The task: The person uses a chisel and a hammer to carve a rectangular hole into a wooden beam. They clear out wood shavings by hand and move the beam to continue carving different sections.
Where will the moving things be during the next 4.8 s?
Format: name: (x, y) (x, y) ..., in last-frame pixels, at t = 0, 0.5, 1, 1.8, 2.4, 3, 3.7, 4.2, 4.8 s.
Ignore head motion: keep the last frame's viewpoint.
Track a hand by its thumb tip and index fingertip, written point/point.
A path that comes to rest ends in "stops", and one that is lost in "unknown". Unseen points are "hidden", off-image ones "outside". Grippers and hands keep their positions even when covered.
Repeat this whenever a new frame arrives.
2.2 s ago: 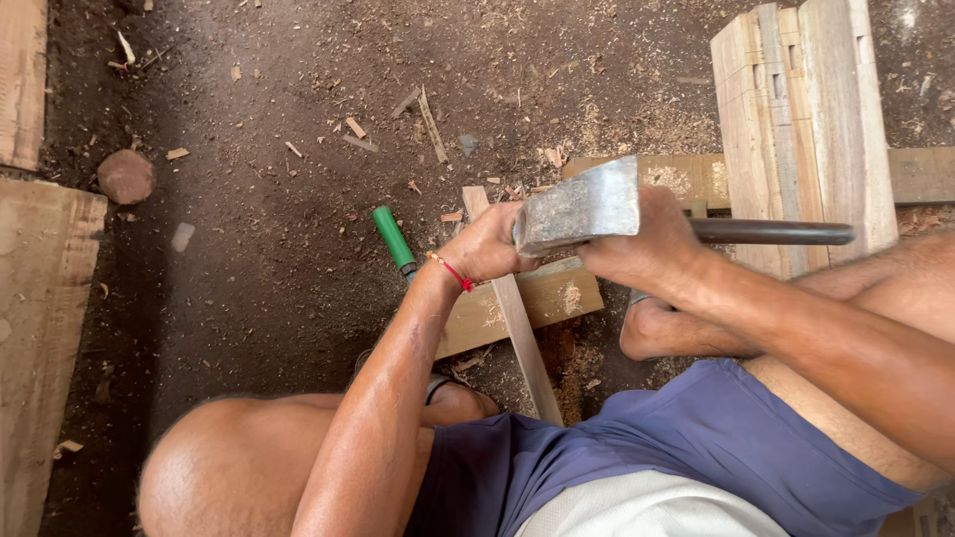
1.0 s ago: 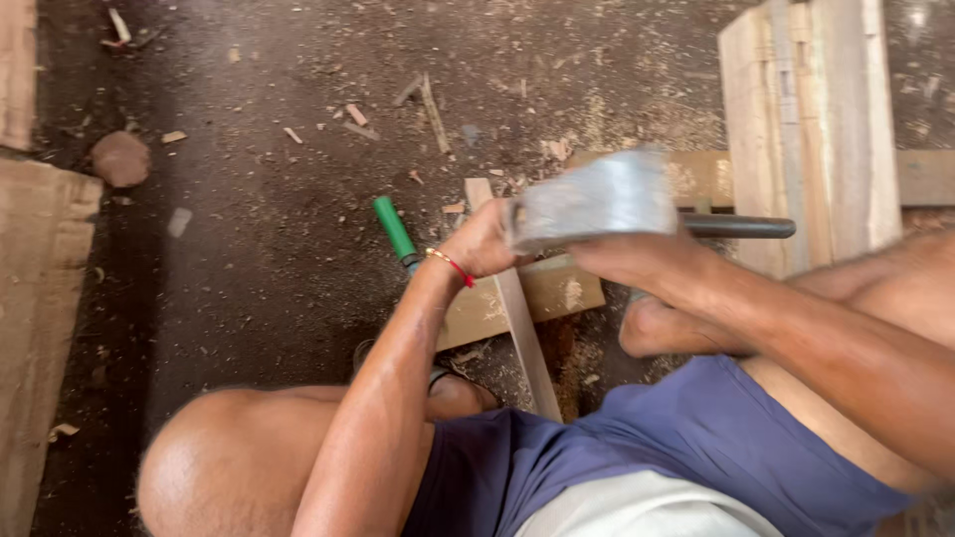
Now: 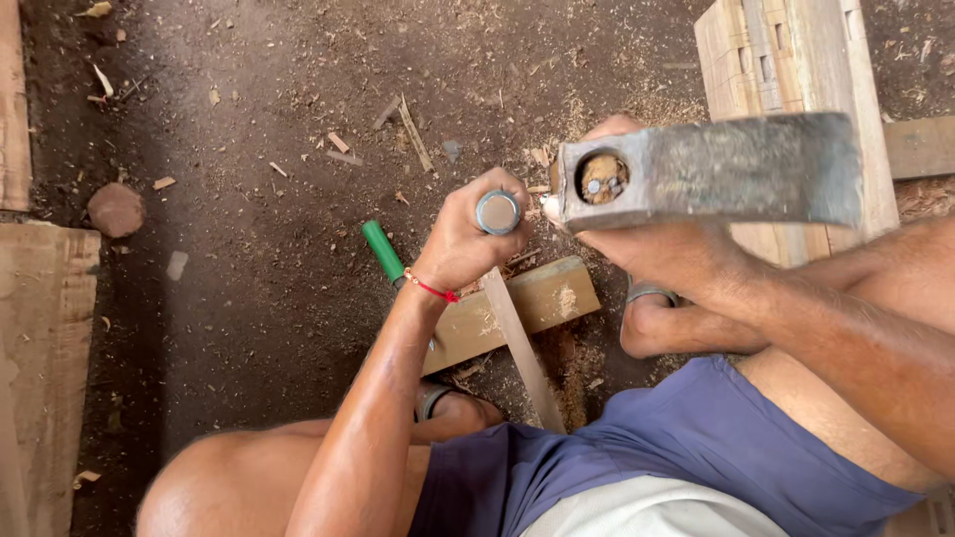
adze-style hammer with dark wooden handle: (679, 179) (674, 158) (635, 209) (610, 231) (610, 228) (668, 169) (641, 178) (613, 235) (608, 246)
wide chisel with green metal-capped handle: (498, 213) (511, 236) (511, 246) hidden hidden (508, 221) (511, 248) (493, 252) hidden
left hand: (527, 236)/(522, 212) (526, 264)/(532, 239) (527, 271)/(538, 238) (535, 269)/(540, 229) (535, 271)/(532, 224) (552, 243)/(531, 216) (539, 271)/(535, 248) (534, 275)/(536, 233) (535, 259)/(536, 229)
right hand: (574, 234)/(589, 220) (575, 226)/(588, 200) (569, 242)/(551, 223) (550, 243)/(525, 210) (534, 253)/(527, 236) (574, 241)/(579, 210) (559, 249)/(566, 216) (550, 264)/(532, 243) (544, 253)/(538, 245)

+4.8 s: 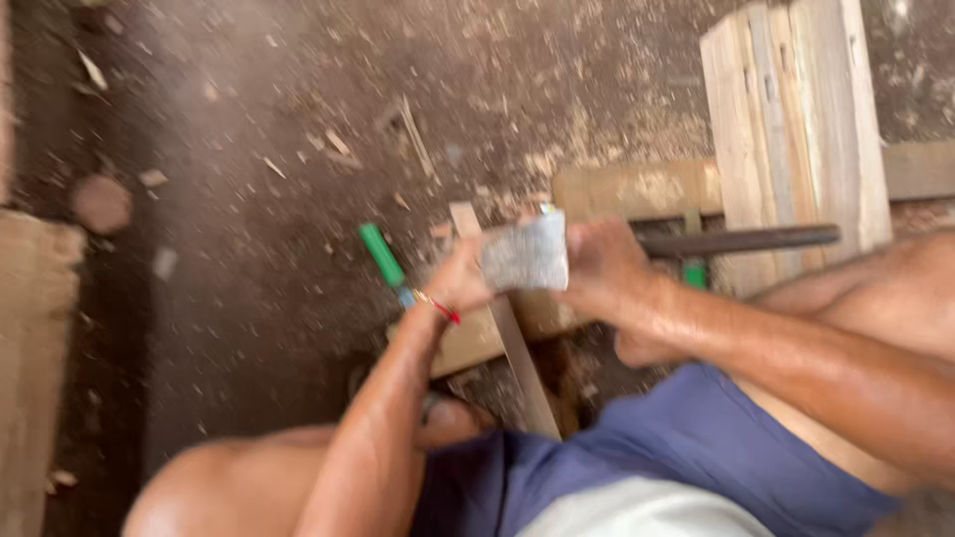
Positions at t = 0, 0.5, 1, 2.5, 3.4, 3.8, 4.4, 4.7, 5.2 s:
adze-style hammer with dark wooden handle: (604, 249) (619, 218) (662, 171) (612, 257) (621, 248) (686, 199) (666, 205) (621, 254) (618, 253)
wide chisel with green metal-capped handle: hidden hidden (515, 247) (501, 258) (492, 255) (496, 234) (509, 254) (499, 261) (493, 269)
left hand: (530, 259)/(531, 227) (541, 270)/(528, 222) (562, 271)/(541, 246) (536, 276)/(536, 245) (530, 281)/(527, 244) (555, 249)/(526, 233) (544, 275)/(529, 252) (543, 278)/(537, 254) (530, 287)/(529, 250)
right hand: (540, 254)/(534, 246) (536, 250)/(529, 229) (559, 240)/(575, 212) (546, 277)/(542, 250) (549, 279)/(546, 244) (575, 262)/(581, 232) (583, 269)/(579, 239) (581, 286)/(558, 264) (534, 280)/(541, 269)

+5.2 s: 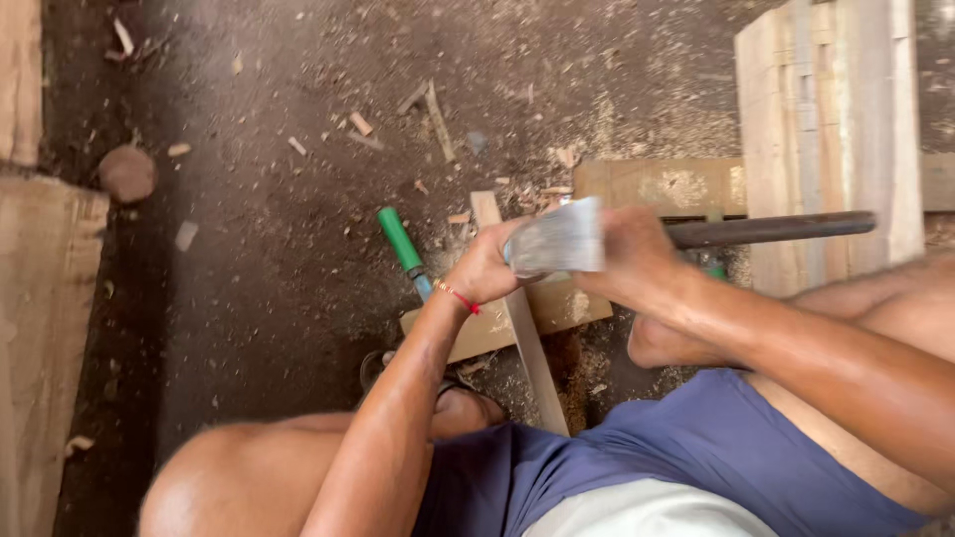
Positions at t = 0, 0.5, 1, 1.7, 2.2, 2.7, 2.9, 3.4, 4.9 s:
adze-style hammer with dark wooden handle: (634, 237) (689, 162) (739, 117) (782, 96) (784, 96) (783, 98) (781, 100) (781, 104) (774, 120)
wide chisel with green metal-capped handle: (510, 251) (475, 198) (478, 244) (491, 258) stops
left hand: (545, 269)/(547, 234) (501, 218)/(487, 173) (504, 259)/(483, 235) (517, 268)/(511, 254) stops
right hand: (550, 261)/(557, 251) (576, 184)/(601, 165) (651, 116)/(677, 107) (717, 84)/(723, 86) (710, 84)/(720, 91) (709, 89)/(716, 96) (707, 90)/(716, 96) (698, 95)/(708, 97) (674, 120)/(684, 121)

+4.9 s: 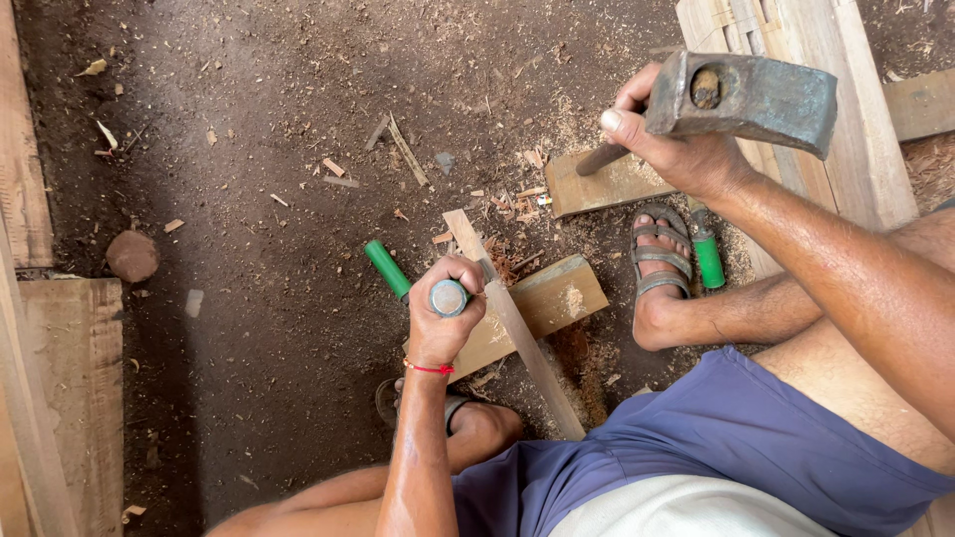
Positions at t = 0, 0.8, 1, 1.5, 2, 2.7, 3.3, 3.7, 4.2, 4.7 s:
adze-style hammer with dark wooden handle: (709, 109) (586, 249) (588, 237) (574, 250) (563, 277) (574, 247) (602, 229) (650, 252) (660, 182) (645, 188)
wide chisel with green metal-capped handle: (452, 294) (437, 295) (441, 290) hidden hidden hidden hidden (414, 264) (441, 283) (446, 287)
left hand: (483, 300)/(471, 291) (486, 292)/(474, 263) (495, 284)/(482, 271) (505, 285)/(484, 254) (502, 282)/(494, 258) (505, 275)/(489, 250) (511, 274)/(499, 254) (443, 264)/(421, 255) (473, 290)/(454, 275) (481, 295)/(465, 281)
right hand: (607, 127)/(619, 124) (555, 294)/(510, 258) (503, 278)/(500, 251) (492, 281)/(506, 266) (493, 304)/(512, 286) (504, 268)/(499, 256) (537, 243)/(520, 242) (553, 302)/(550, 272) (618, 310)/(524, 260) (611, 301)/(542, 273)

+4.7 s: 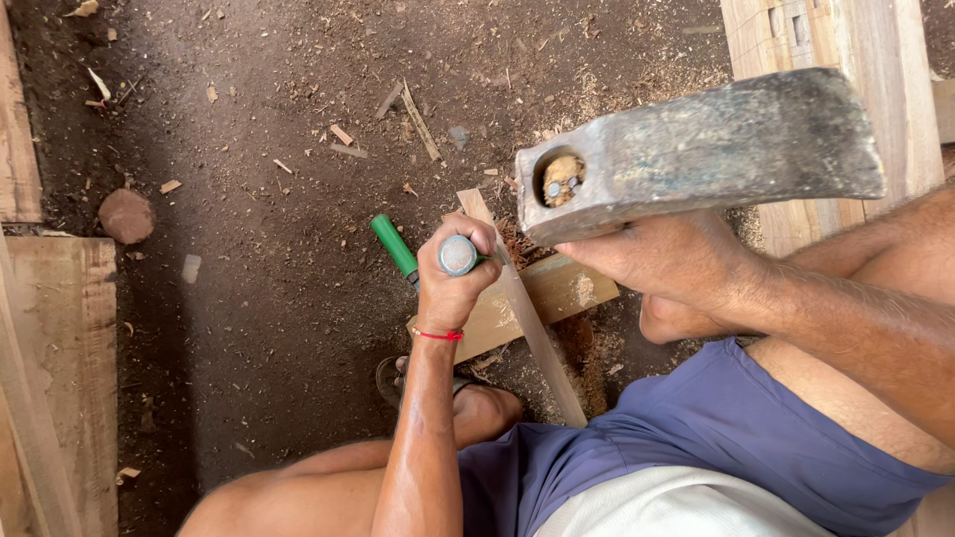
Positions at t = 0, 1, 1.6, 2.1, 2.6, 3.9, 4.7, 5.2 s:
adze-style hammer with dark wooden handle: (679, 161) (603, 224) (608, 230) (583, 238) (597, 224) (586, 246) (615, 210) (668, 202)
wide chisel with green metal-capped handle: (463, 257) (450, 259) (454, 258) (457, 260) (461, 262) hidden hidden (445, 232)
left hand: (498, 266)/(483, 251) (505, 258)/(492, 231) (506, 252)/(494, 240) (509, 250)/(499, 242) (515, 251)/(501, 238) (521, 250)/(516, 227) (525, 242)/(516, 201) (475, 231)/(466, 213)
right hand: (633, 278)/(564, 245) (592, 299)/(518, 261) (586, 307)/(514, 255) (512, 275)/(507, 232) (504, 240)/(514, 233) (525, 300)/(533, 278) (524, 216)/(540, 255) (516, 218)/(531, 191)

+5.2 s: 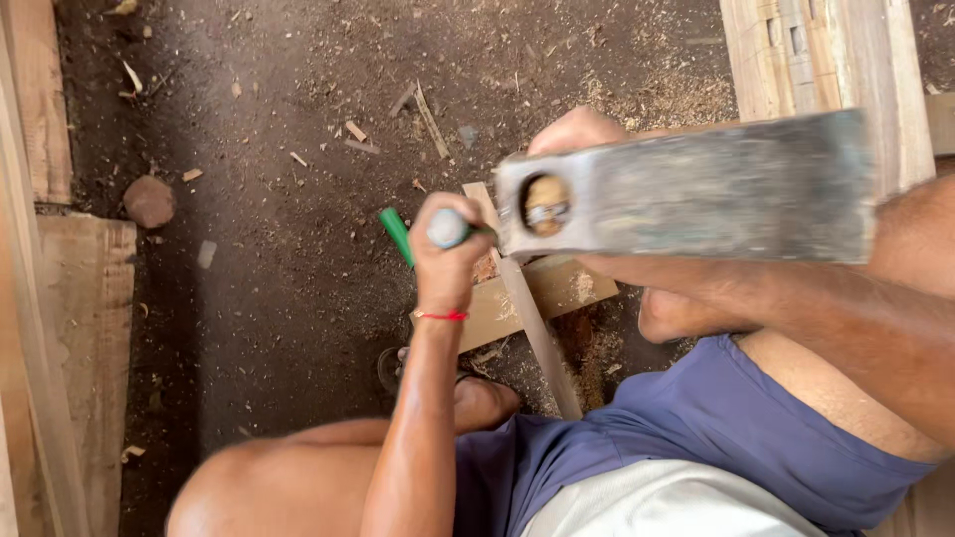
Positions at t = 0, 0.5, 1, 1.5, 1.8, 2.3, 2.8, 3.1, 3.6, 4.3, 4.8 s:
adze-style hammer with dark wooden handle: (671, 197) (685, 110) (651, 139) (594, 227) (590, 225) (608, 215) (613, 229) (646, 157) (706, 99) (684, 88) (687, 76)
wide chisel with green metal-capped handle: (457, 230) (463, 252) (472, 253) (461, 252) (455, 251) (458, 245) (461, 239) (463, 235) (452, 279) (462, 285) (462, 285)
narrow chisel with green handle: (407, 257) (407, 257) (407, 257) (407, 257) (407, 257) (407, 257) (407, 257) (407, 257) (407, 257) (405, 275) (396, 237)
left hand: (485, 230)/(477, 212) (500, 262)/(487, 244) (502, 269)/(491, 251) (524, 246)/(510, 222) (520, 238)/(507, 233) (526, 232)/(521, 228) (514, 219)/(514, 216) (509, 218)/(484, 214) (432, 230)/(404, 227) (392, 264)/(403, 262) (467, 253)/(449, 237)
right hand: (527, 210)/(541, 186) (553, 197)/(570, 172) (548, 222)/(555, 196) (526, 270)/(512, 222) (494, 258)/(516, 231) (517, 257)/(523, 223) (531, 254)/(539, 237) (545, 186)/(565, 165) (615, 110)/(639, 95) (620, 98)/(634, 92) (594, 101)/(608, 86)

